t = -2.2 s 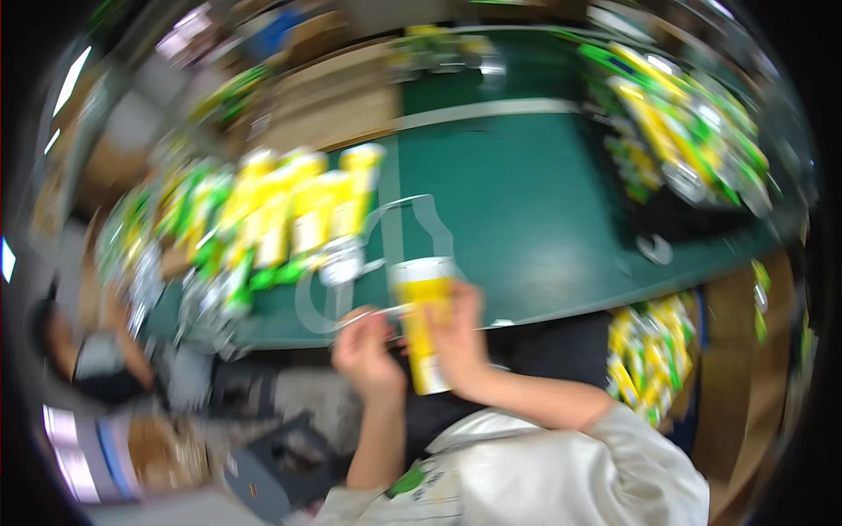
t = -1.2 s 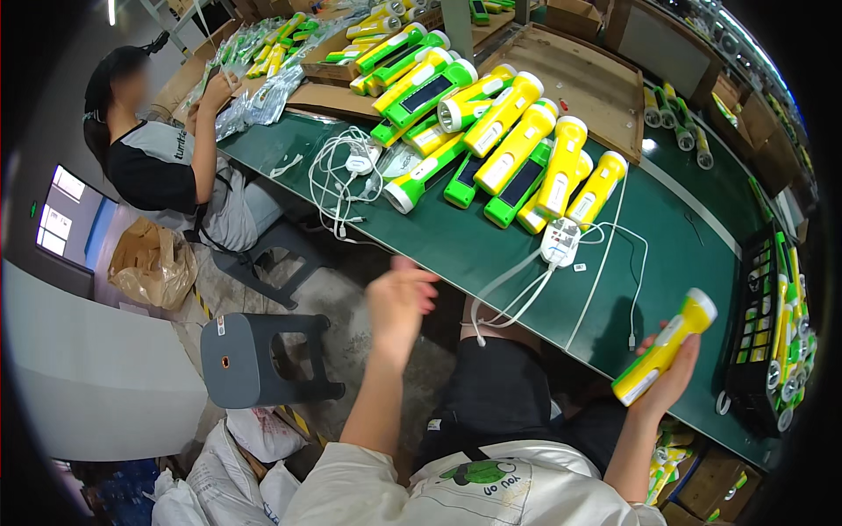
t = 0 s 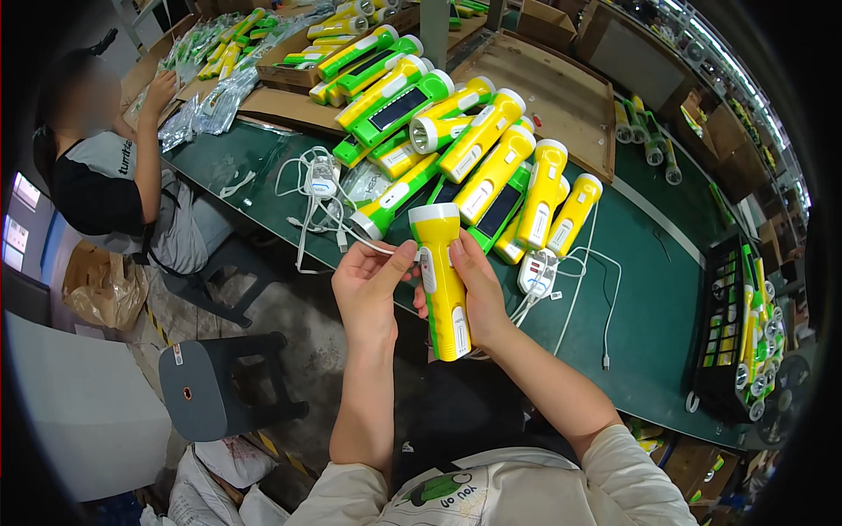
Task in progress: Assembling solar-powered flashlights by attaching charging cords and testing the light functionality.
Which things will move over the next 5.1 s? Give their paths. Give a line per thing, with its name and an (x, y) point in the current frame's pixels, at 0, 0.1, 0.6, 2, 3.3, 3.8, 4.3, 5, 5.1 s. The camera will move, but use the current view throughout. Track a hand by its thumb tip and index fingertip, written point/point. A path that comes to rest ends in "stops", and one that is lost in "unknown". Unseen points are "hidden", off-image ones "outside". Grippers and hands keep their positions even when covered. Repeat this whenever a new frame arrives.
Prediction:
yellow and green solar flashlight: (442, 281) (442, 279) (451, 280) (432, 283) (689, 367) (710, 403) (719, 415) (687, 434) (690, 449)
tangled white charging cable: (345, 229) (347, 231) (366, 226) (354, 235) (320, 232) (332, 240) (357, 252) (637, 377) (637, 377)
left hand: (407, 247)/(394, 249) (413, 246)/(396, 252) (424, 245)/(408, 254) (390, 253)/(382, 264) (363, 235)/(375, 249) (391, 248)/(397, 266) (421, 252)/(426, 270) (699, 427)/(712, 365) (699, 440)/(717, 396)
right hand: (458, 242)/(433, 232) (460, 240)/(435, 229) (466, 242)/(448, 234) (439, 255)/(434, 236) (714, 338)/(692, 321) (728, 374)/(714, 372) (735, 394)/(723, 392) (702, 399)/(691, 417) (696, 408)/(685, 431)

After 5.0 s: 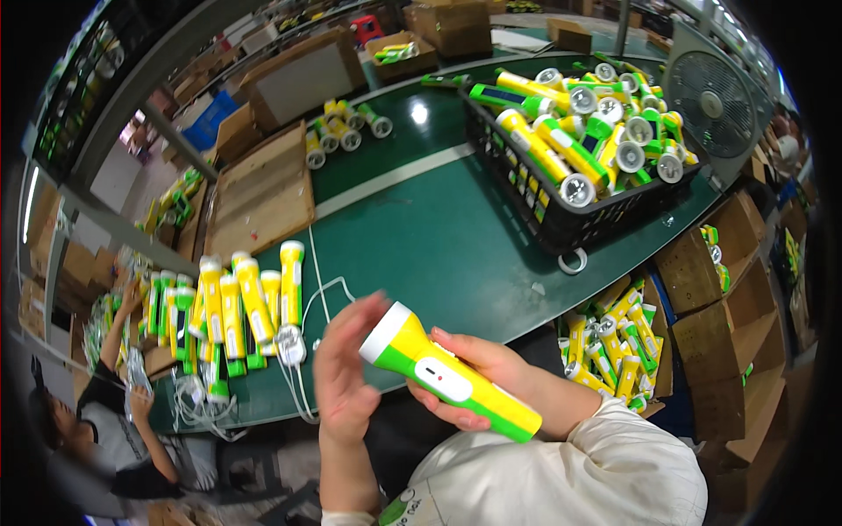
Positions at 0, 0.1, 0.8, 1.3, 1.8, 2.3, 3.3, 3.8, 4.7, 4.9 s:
yellow and green solar flashlight: (447, 376) (455, 392) (461, 404) (411, 386) (437, 393) (442, 395) (428, 386) (429, 383) (441, 387) (442, 390)
thin black wire tool: (401, 204) (401, 204) (401, 204) hidden hidden hidden hidden hidden (470, 397) (474, 400)
left hand: (371, 394)/(362, 317) (404, 398)/(412, 327) (405, 416)/(404, 376) (393, 427)/(419, 389) (440, 441)/(461, 401) (441, 441)/(460, 400) (437, 414)/(444, 388) (419, 396)/(445, 382) (479, 434)/(450, 389) (479, 432)/(451, 397)
right hand: (443, 324)/(414, 366) (445, 339)/(422, 383) (444, 345)/(424, 385) (491, 281)/(489, 270) (367, 216)/(368, 192) (386, 234)/(386, 230) (458, 361)/(458, 355) (461, 353)/(459, 347) (491, 390)/(490, 383) (497, 392)/(497, 385)

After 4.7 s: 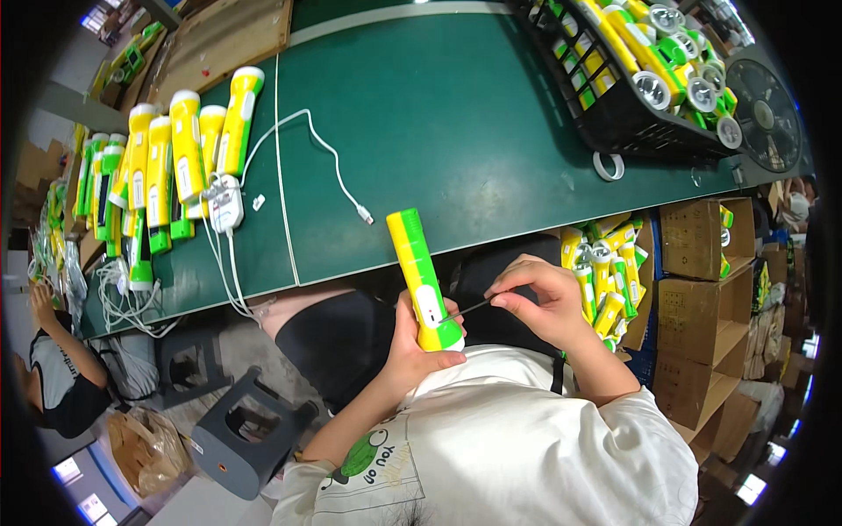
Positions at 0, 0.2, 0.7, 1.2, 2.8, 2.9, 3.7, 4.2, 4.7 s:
yellow and green solar flashlight: (422, 281) (421, 285) (423, 284) (416, 281) (377, 285) (384, 277) (381, 280) (405, 270) (409, 274)
thin black wire tool: (474, 308) (473, 311) (482, 306) (478, 305) (453, 299) (458, 302) (466, 297) (470, 294) (474, 294)
left hand: (465, 355)/(432, 286) (462, 351)/(431, 296) (456, 342)/(437, 289) (450, 331)/(431, 294) (341, 306)/(399, 282) (349, 307)/(409, 285) (332, 308)/(400, 283) (360, 304)/(425, 276) (384, 321)/(424, 279)
right hand: (495, 300)/(497, 290) (500, 305)/(505, 295) (501, 309)/(503, 303) (494, 302)/(497, 293) (464, 310)/(448, 276) (463, 312)/(451, 292) (461, 307)/(451, 291) (487, 287)/(505, 269) (493, 273)/(515, 258)

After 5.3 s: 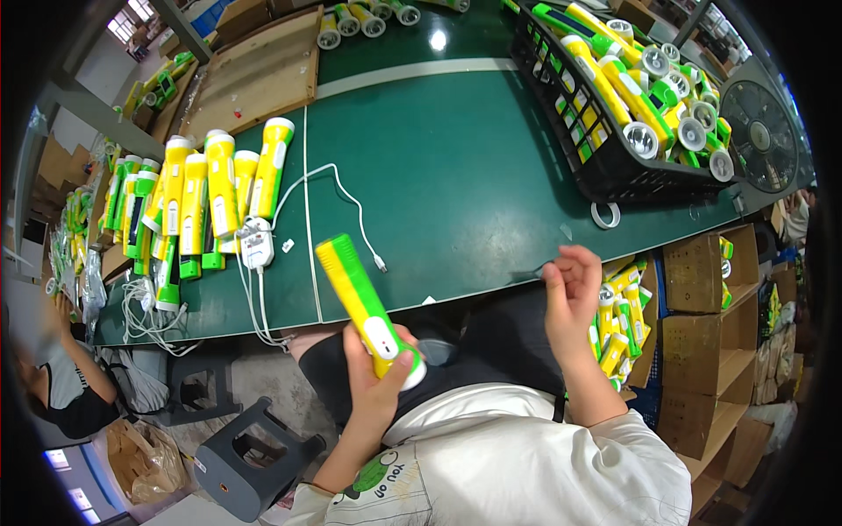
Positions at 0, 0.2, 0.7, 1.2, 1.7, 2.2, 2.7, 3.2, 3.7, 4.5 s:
yellow and green solar flashlight: (367, 313) (363, 283) (436, 315) (443, 382) (483, 320) (479, 318) (474, 325) (472, 328) (476, 325) (473, 318)
white charging cable with kinks: (334, 166) (334, 166) (334, 166) (334, 166) (355, 177) (315, 252) (312, 282) (323, 273) (324, 262) (321, 251)
thin black wire tool: (531, 274) (509, 243) (491, 236) stops
left hand: (409, 351)/(384, 313) (374, 327)/(355, 295) (410, 352)/(396, 309) (394, 367)/(386, 337) (397, 262)/(373, 235) (447, 307)/(437, 297) (446, 320)/(438, 319) (451, 318)/(443, 320) (451, 313)/(443, 308) (434, 308)/(432, 315)
right hand: (546, 271)/(561, 252) (530, 248)/(536, 229) (509, 282)/(497, 247) (437, 373)/(424, 383) (499, 270)/(456, 306) (501, 277)/(450, 306) (495, 289)/(448, 311) (487, 290)/(447, 314) (499, 278)/(450, 310) (494, 290)/(455, 290)

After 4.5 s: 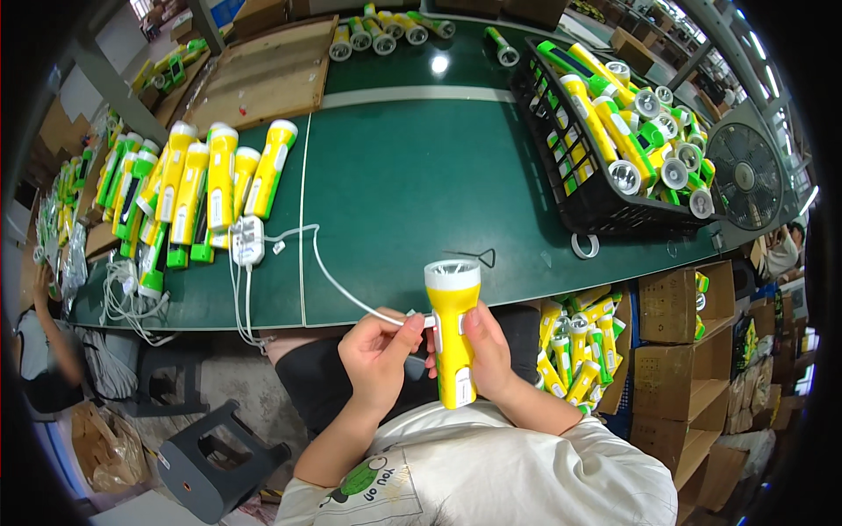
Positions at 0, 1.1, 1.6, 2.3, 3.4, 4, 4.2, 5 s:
yellow and green solar flashlight: (454, 333) (498, 297) (342, 307) (191, 304) (194, 306) (210, 252) (233, 250) (213, 200)
white charging cable with kinks: (317, 256) (334, 181) stops
left hand: (418, 321)/(415, 327) (334, 278)/(325, 305) (374, 369)/(333, 343) (219, 345)/(179, 341) (196, 358)/(220, 283) (152, 234)/(222, 154) (168, 210)/(228, 145) (172, 128)/(216, 106)
right hand: (476, 307)/(438, 306) (527, 240)/(465, 275) (357, 252)/(304, 295) (323, 418)/(292, 404) (316, 416)/(315, 413) (307, 363)/(301, 360) (439, 302)/(437, 285) (487, 269)/(491, 258)

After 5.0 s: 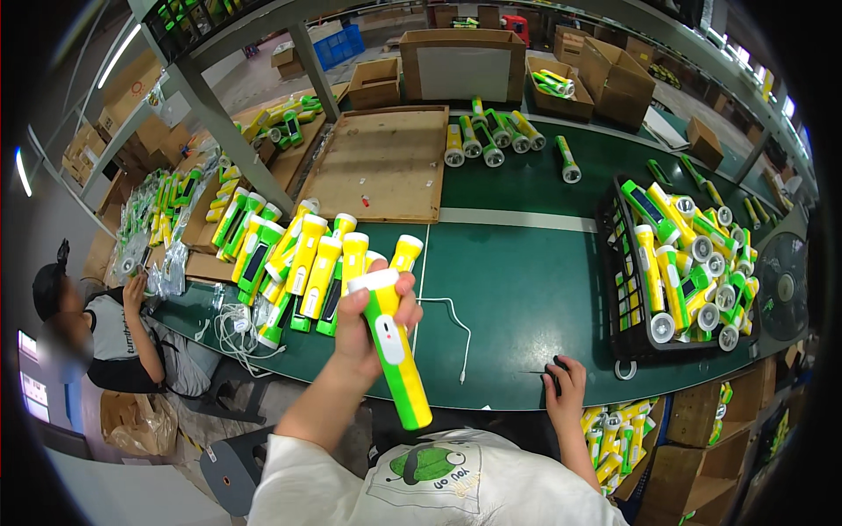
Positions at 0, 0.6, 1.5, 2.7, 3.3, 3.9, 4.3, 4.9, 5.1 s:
yellow and green solar flashlight: (391, 348) (478, 373) (558, 377) (537, 355) (531, 369) (521, 351) (498, 334) (538, 356) (543, 357)
thin black wire tool: (542, 373) (541, 365) (544, 428) (530, 412) (548, 427) (542, 404) (536, 387) (545, 405) (548, 411)
left hand: (358, 292)/(384, 268) (462, 379)/(479, 284) (512, 439)/(491, 401) (498, 425)/(467, 384) (510, 447)/(486, 417) (506, 417)/(482, 392) (495, 402)/(471, 371) (515, 422)/(507, 384) (516, 425)/(497, 395)
right hand: (546, 377)/(551, 370) (548, 374)/(553, 364) (538, 437)/(554, 430) (525, 422)/(534, 409) (544, 434)/(556, 426) (554, 401)/(551, 392) (537, 389)/(536, 378) (564, 404)/(570, 386) (567, 401)/(559, 389)

